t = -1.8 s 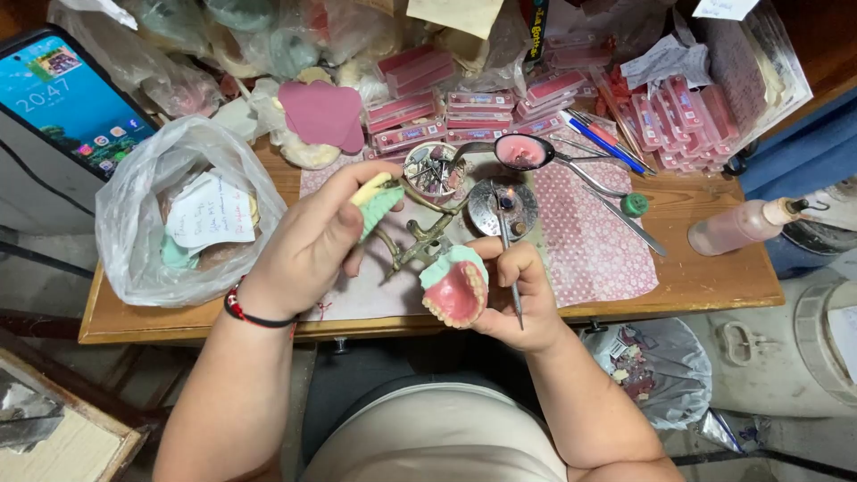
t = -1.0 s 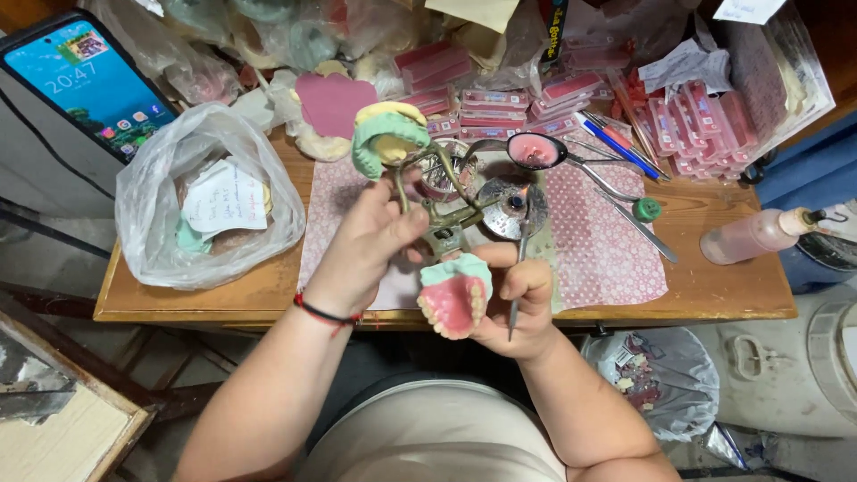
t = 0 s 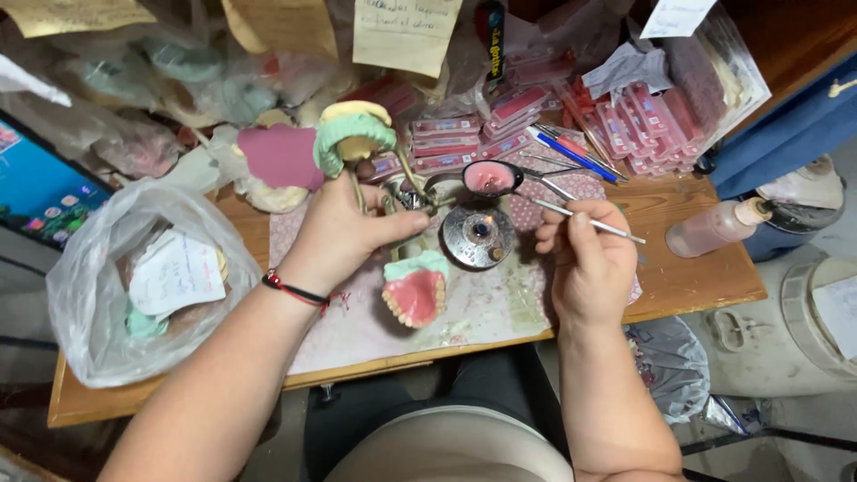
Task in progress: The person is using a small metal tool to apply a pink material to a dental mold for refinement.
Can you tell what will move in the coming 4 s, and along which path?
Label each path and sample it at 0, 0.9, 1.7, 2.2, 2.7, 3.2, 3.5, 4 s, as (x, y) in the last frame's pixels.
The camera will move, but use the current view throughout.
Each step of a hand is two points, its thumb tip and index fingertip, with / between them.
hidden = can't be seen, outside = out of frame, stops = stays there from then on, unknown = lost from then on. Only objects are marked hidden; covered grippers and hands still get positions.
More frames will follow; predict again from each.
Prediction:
thin metal wax spatula: (578, 218) (564, 197) (560, 197) (557, 201) (546, 227) (521, 280) (520, 276) (510, 276)
left hand: (427, 222)/(404, 224) (421, 207)/(381, 172) (420, 203)/(382, 177) (421, 206)/(398, 203) (430, 218)/(405, 222) (424, 218)/(396, 222) stops
right hand: (580, 215)/(573, 208) (583, 192)/(562, 187) (584, 191)/(560, 189) (593, 199)/(563, 196) (579, 220)/(551, 220) (549, 274)/(520, 272) (554, 269)/(524, 267) (541, 268)/(509, 269)

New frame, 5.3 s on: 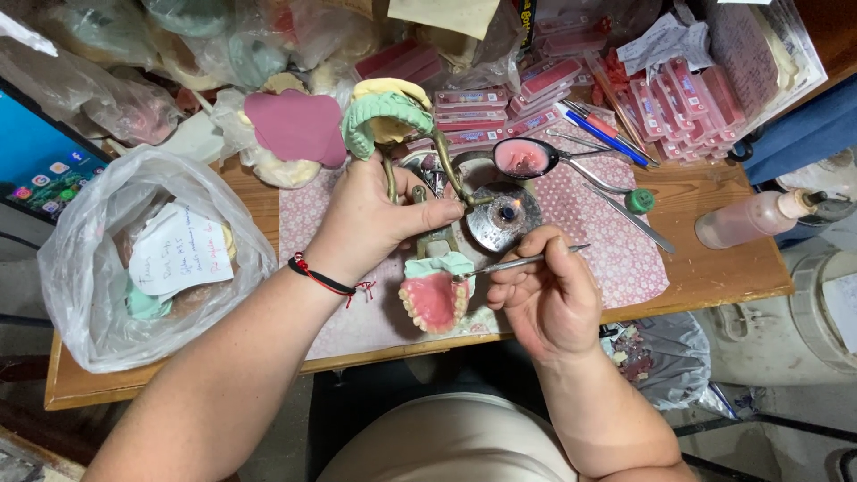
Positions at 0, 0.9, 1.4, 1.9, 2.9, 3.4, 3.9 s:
metal dental articulator with green casts and pink denture: (422, 208) (420, 205) (417, 203) (416, 201) (423, 195) stops
thin metal wax spatula: (522, 261) (538, 278) (545, 285) (554, 292) (577, 227) (587, 228) (584, 229)
left hand: (452, 206)/(421, 197) (444, 205)/(412, 164) (447, 206)/(411, 167) (451, 202)/(409, 152) (419, 201)/(381, 123) (427, 191)/(394, 122) (433, 197)/(397, 102)
right hand: (561, 248)/(529, 252) (588, 278)/(537, 270) (600, 286)/(544, 275) (609, 298)/(551, 286) (601, 221)/(575, 219) stops

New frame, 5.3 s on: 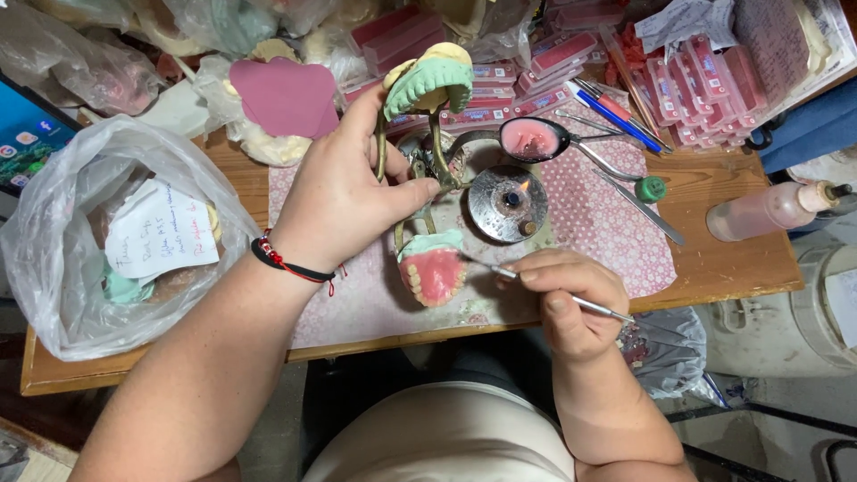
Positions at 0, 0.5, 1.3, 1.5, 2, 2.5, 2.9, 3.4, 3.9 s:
thin metal wax spatula: (546, 288) (550, 289) (555, 294) (552, 291) (624, 176) (617, 176) (610, 175) (606, 170) (602, 166)
right hand: (551, 296)/(526, 282) (557, 299)/(532, 284) (567, 306)/(539, 283) (562, 304)/(534, 280) (633, 169)/(617, 164) (625, 169)/(607, 164) (624, 168)/(602, 163) (634, 162)/(604, 160) (635, 165)/(605, 159)

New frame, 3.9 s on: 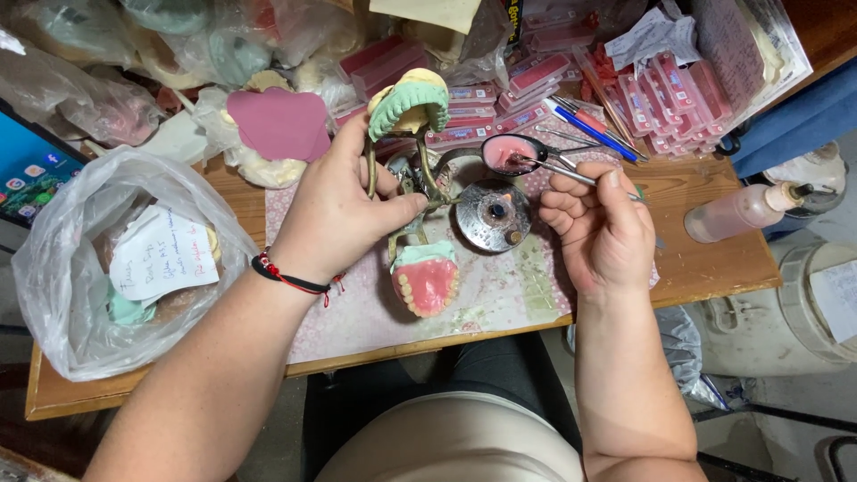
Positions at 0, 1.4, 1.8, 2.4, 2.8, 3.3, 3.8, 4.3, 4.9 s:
thin metal wax spatula: (578, 177) (566, 215) (533, 278) (539, 285) (537, 293) (561, 274) (591, 195) (588, 201) (601, 210)
right hand: (609, 175)/(581, 169) (591, 213)/(570, 208) (552, 276)/(529, 272) (554, 289)/(533, 279) (551, 299)/(529, 289) (570, 279)/(552, 266) (615, 186)/(590, 188) (616, 192)/(581, 191) (619, 200)/(592, 199)

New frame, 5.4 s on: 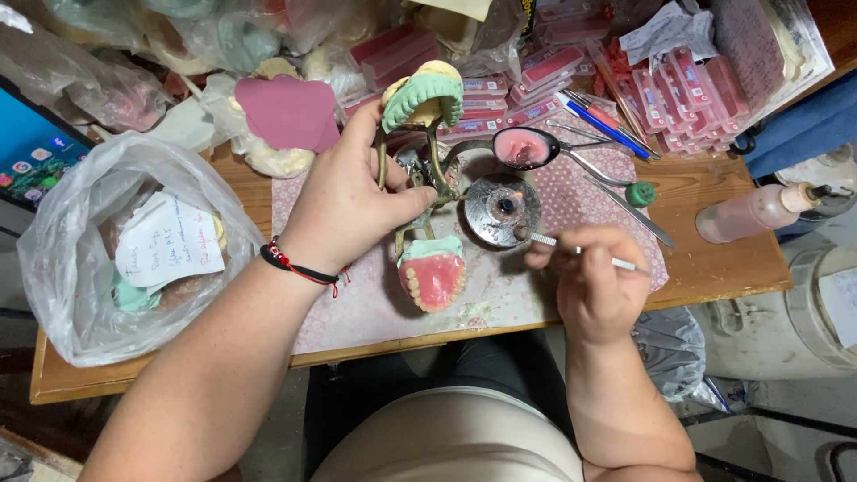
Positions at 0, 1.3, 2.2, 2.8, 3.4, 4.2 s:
thin metal wax spatula: (573, 249) (537, 283) (529, 303) (555, 274) (577, 222) (574, 222)
right hand: (591, 248)/(568, 240) (558, 292)/(532, 278) (535, 317)/(513, 298) (570, 283)/(542, 267) (593, 213)/(574, 214) (592, 215)/(574, 215)

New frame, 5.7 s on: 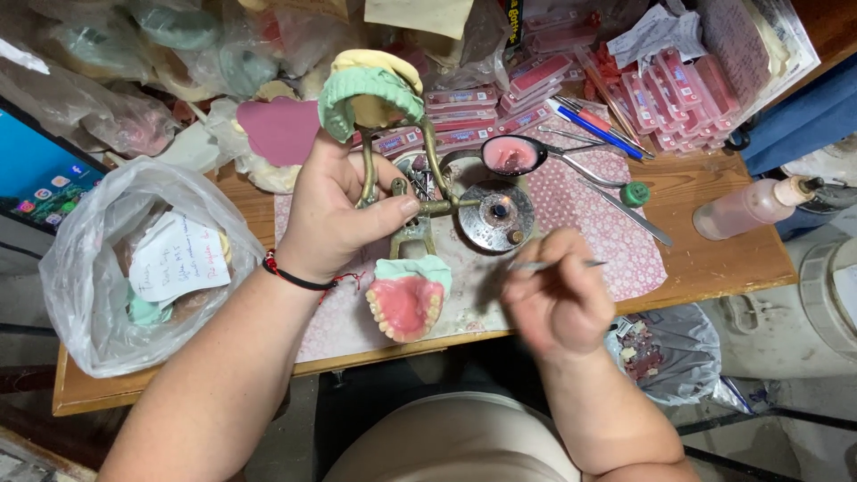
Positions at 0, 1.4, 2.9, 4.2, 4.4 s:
metal dental articulator with green casts and pink denture: (398, 205) (413, 200) stops
thin metal wax spatula: (538, 266) (552, 275) (536, 312) (533, 329) (533, 329)
left hand: (415, 202)/(373, 101) (418, 198)/(387, 118) (420, 200)/(393, 132) stops
right hand: (569, 261)/(548, 258) (569, 275)/(546, 268) (539, 324)/(524, 310) (543, 344)/(522, 327) (543, 344)/(522, 327)

